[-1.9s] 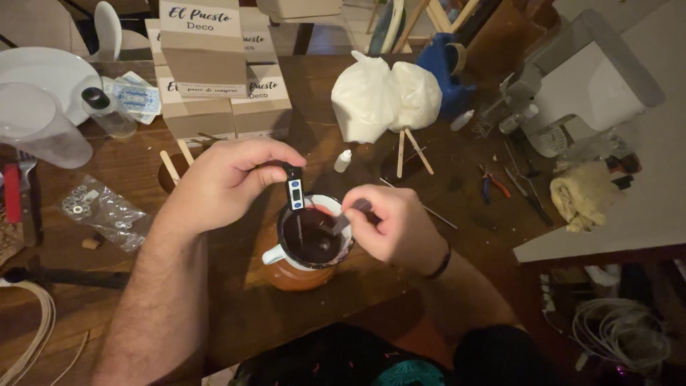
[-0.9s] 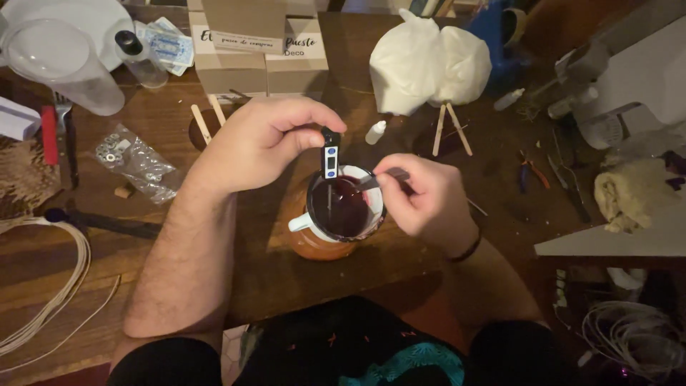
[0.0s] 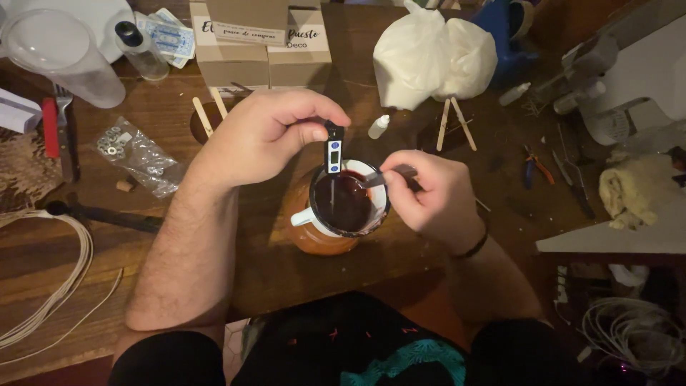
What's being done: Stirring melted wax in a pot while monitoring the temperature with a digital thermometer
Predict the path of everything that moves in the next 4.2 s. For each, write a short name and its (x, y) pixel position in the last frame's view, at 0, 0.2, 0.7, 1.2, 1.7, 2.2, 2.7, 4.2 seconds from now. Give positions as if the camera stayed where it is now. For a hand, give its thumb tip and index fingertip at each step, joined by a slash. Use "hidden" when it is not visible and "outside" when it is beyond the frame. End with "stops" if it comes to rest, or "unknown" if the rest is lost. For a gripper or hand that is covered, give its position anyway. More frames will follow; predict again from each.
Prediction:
metal spoon: (375, 180) (366, 198) (375, 191) (380, 189) (381, 183) (379, 180) (371, 179) (377, 199)

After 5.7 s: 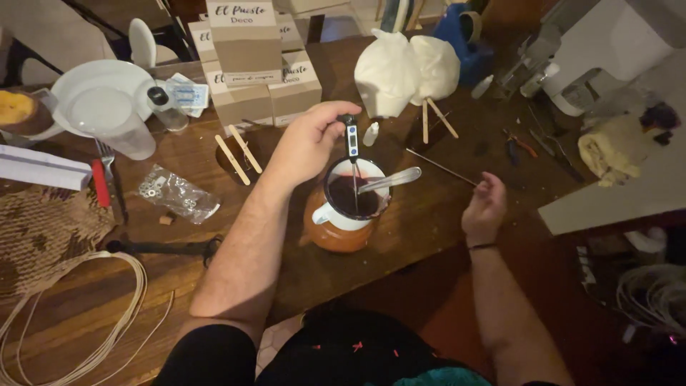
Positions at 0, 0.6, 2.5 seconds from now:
left hand: (342, 126)/(358, 110) (348, 125)/(367, 109) (60, 307)/(69, 288)
right hand: (482, 188)/(483, 174) (497, 176)/(481, 176) (491, 173)/(477, 174)

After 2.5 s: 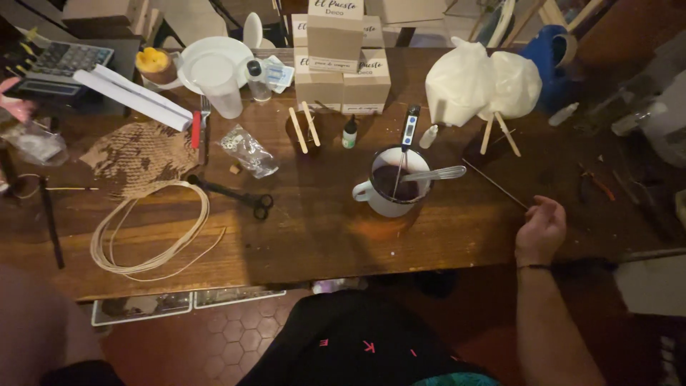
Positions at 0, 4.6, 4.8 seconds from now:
left hand: (153, 199)/(162, 186) (273, 240)/(288, 233) (317, 182)/(333, 178)

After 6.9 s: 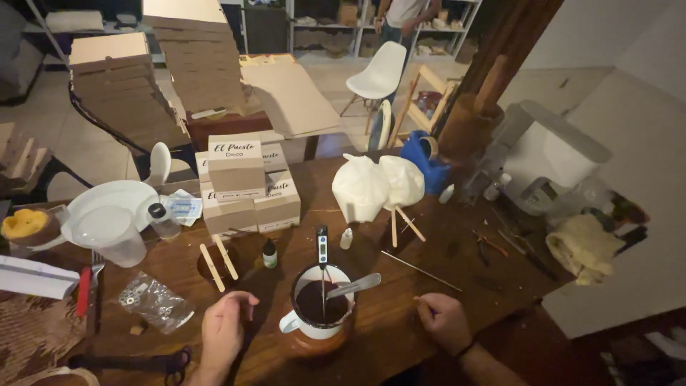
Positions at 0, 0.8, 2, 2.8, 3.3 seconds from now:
right hand: (417, 299)/(418, 306) (429, 293)/(422, 288) (437, 293)/(426, 295) (429, 296)/(419, 293) (428, 303)/(420, 292)

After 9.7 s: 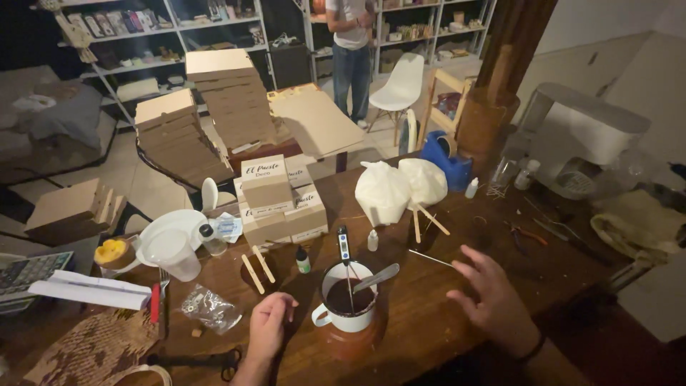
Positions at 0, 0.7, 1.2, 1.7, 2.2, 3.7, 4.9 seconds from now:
left hand: (282, 297)/(296, 306) (280, 297)/(294, 306) (224, 300)/(276, 282) (235, 303)/(291, 290) (240, 303)/(297, 293) stops
right hand: (447, 298)/(452, 270) (405, 363)/(398, 334) (458, 316)/(449, 266) (446, 321)/(432, 306) (458, 309)/(443, 326) (485, 252)/(482, 223) (447, 297)/(454, 289)

